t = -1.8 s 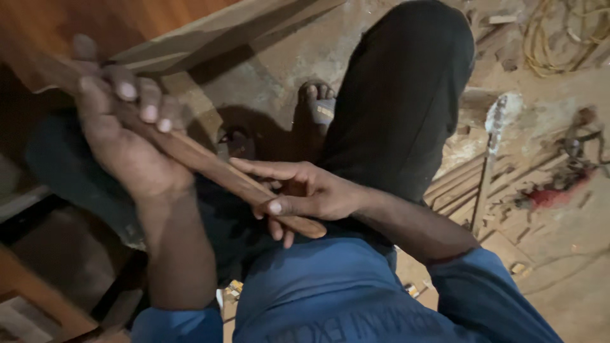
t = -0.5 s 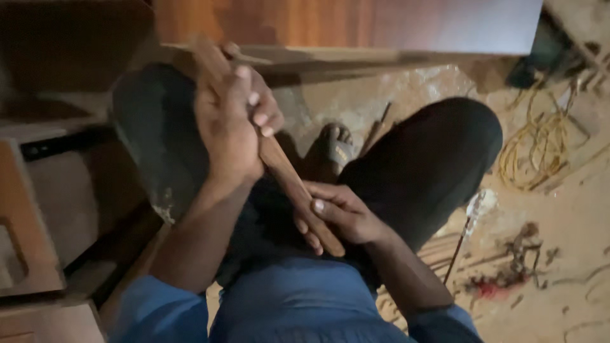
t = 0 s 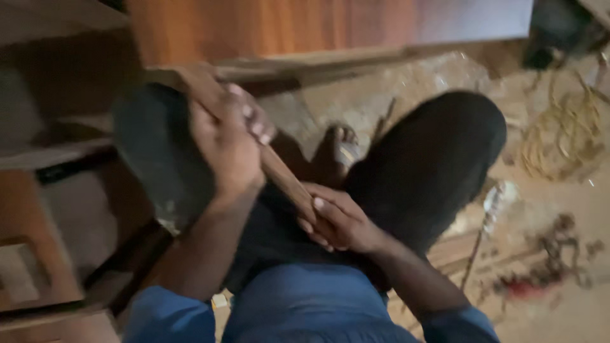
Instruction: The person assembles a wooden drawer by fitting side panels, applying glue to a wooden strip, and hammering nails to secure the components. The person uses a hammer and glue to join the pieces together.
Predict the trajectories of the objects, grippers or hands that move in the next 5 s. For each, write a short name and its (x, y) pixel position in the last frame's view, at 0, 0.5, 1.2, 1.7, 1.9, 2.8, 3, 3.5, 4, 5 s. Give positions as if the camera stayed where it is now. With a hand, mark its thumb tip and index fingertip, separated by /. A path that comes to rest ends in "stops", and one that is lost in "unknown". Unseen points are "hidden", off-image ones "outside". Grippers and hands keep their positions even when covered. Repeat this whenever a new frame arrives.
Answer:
bevel-ended wooden strip: (262, 157) (286, 148) (293, 143) (295, 130) (295, 138) (285, 125) (282, 128) (271, 121) (289, 125) (287, 125)
bevel-ended wooden strip: (262, 164) (289, 153) (303, 143) (338, 126) (349, 131) (276, 133) (270, 132) (302, 121) (345, 115) (357, 113)
left hand: (235, 88)/(229, 84) (276, 127)/(263, 112) (262, 117)/(296, 92) (268, 103)/(279, 84) (277, 112)/(280, 85) (250, 100)/(250, 75) (242, 93)/(243, 64) (252, 98)/(263, 79) (258, 95)/(277, 65) (277, 101)/(277, 79)
right hand: (317, 200)/(289, 187) (324, 202)/(306, 192) (320, 208)/(298, 194) (324, 194)/(324, 166) (324, 191)/(326, 164) (320, 193)/(315, 162) (318, 193)/(313, 161) (320, 193)/(315, 158) (353, 175)/(338, 154) (349, 172)/(350, 155)

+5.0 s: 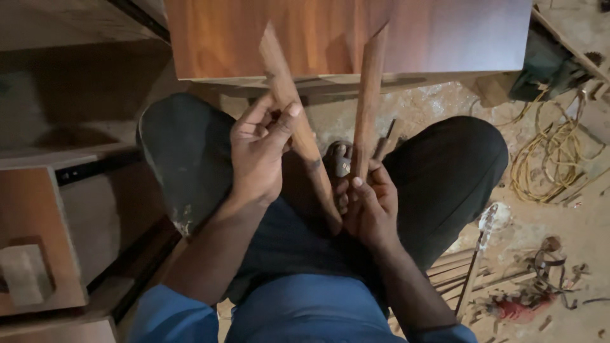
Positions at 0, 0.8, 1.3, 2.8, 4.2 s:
bevel-ended wooden strip: (301, 131) (473, 125) (463, 205) (415, 326) (407, 315)
bevel-ended wooden strip: (366, 124) (584, 159) (503, 230) (429, 332) (417, 329)
left hand: (294, 109)/(294, 89) (347, 149)/(350, 130) (373, 151)/(368, 136) (345, 154)/(347, 157) (346, 157)/(345, 166)
right hand: (356, 180)/(358, 164) (442, 197)/(455, 188) (447, 226)/(461, 230) (389, 310)/(396, 328) (387, 318)/(376, 317)

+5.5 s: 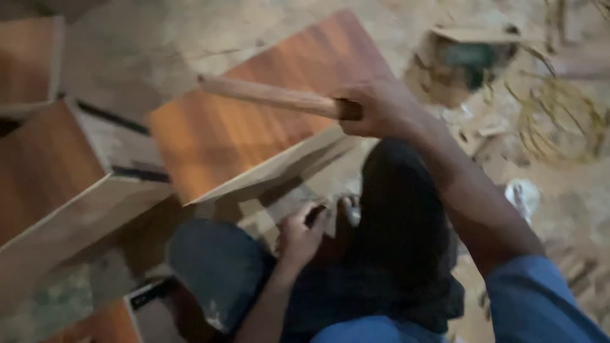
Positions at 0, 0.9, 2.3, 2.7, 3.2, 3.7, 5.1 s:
bevel-ended wooden strip: (286, 98) (241, 74) (285, 189) (289, 192) hidden hidden (320, 201)
bevel-ended wooden strip: (286, 103) (252, 99) (263, 104) stops
glue spreader stick: (533, 267) (533, 267) (533, 267) (533, 267) hidden hidden (514, 272)
left hand: (326, 213)/(323, 203) (313, 223)/(314, 213) (294, 220)/(292, 213) (300, 216)/(293, 203) (323, 177)/(314, 168) (320, 164)/(316, 157) (322, 218)/(320, 197)
right hand: (349, 123)/(341, 101) (289, 82)/(280, 67) (317, 152)/(322, 146) (385, 195)/(385, 176) (317, 209)/(308, 201) (345, 173)/(338, 165) (511, 292)/(516, 293)

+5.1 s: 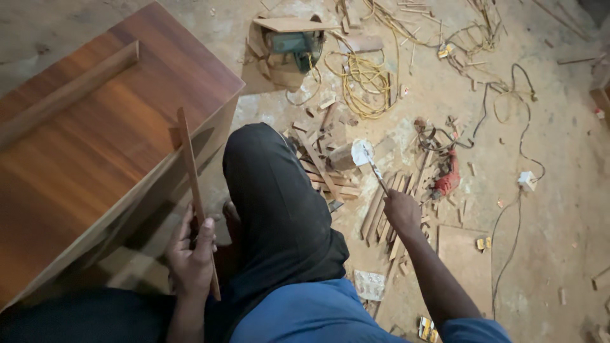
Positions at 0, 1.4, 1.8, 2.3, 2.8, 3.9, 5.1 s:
bevel-ended wooden strip: (198, 203) (186, 217) (172, 242) (150, 247) (172, 272) (164, 275) (115, 284)
glue spreader stick: (381, 183) (356, 178) (220, 181) (221, 221) (189, 166) (149, 192) (175, 265)
left hand: (209, 219)/(196, 199) (177, 238)/(199, 226) (155, 264)/(185, 238) (134, 277)/(168, 244) (148, 299)/(185, 259) (139, 316)/(176, 284) (94, 328)/(125, 280)
right hand: (385, 199)/(388, 198) (367, 204)/(360, 195) (283, 210)/(271, 190) (289, 233)/(273, 222) (275, 164)/(256, 158) (246, 209)/(227, 194) (262, 246)/(236, 237)

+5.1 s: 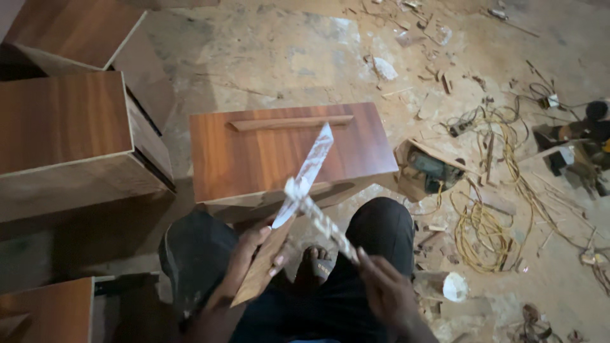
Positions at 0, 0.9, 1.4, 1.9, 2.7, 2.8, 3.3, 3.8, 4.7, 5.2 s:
bevel-ended wooden strip: (286, 214) (294, 203) (291, 201) (286, 211) (250, 244) (234, 254) (240, 254) (230, 246) (239, 224) (235, 227)
glue spreader stick: (332, 231) (327, 196) (346, 198) (370, 197) (299, 210) (286, 224) (267, 246) (275, 288) (264, 260) (277, 314)
left hand: (263, 227)/(287, 218) (295, 242)/(294, 211) (301, 249)/(294, 212) (290, 258)/(291, 254) (206, 172)/(213, 161) (206, 169)/(218, 164) (233, 167)/(247, 162) (229, 159)/(238, 163) (235, 147)/(244, 153) (227, 146)/(236, 153)
right hand: (368, 273)/(361, 250) (302, 266)/(315, 245) (309, 263)/(322, 246) (317, 256)/(330, 241) (317, 275)/(307, 255) (326, 268)/(311, 251) (332, 273)/(308, 256) (333, 284)/(318, 278) (334, 287)/(317, 275) (330, 301)/(308, 293)

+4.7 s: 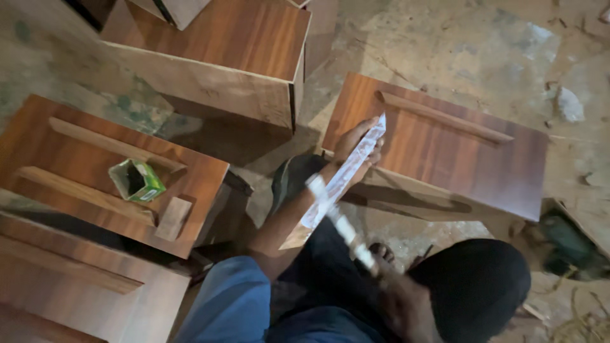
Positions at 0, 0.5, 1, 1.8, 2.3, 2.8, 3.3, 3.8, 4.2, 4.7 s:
bevel-ended wooden strip: (335, 186) (332, 186) (333, 192) (367, 192) (393, 145) (405, 153) (417, 161) (386, 137) (394, 145) (393, 151)
glue spreader stick: (343, 227) (333, 275) (403, 201) (410, 211) (509, 236) outside outside outside hidden hidden
left hand: (374, 120)/(377, 130) (369, 115)/(371, 125) (366, 120)/(373, 127) (379, 124)/(385, 119) (379, 178)/(383, 174) unknown
right hand: (385, 292)/(375, 271) (376, 301)/(362, 280) (390, 263)/(366, 257) (342, 272)/(377, 244) (452, 295)/(451, 283) outside outside (514, 300)/(504, 308) (279, 252)/(270, 245) (194, 237)/(170, 231)

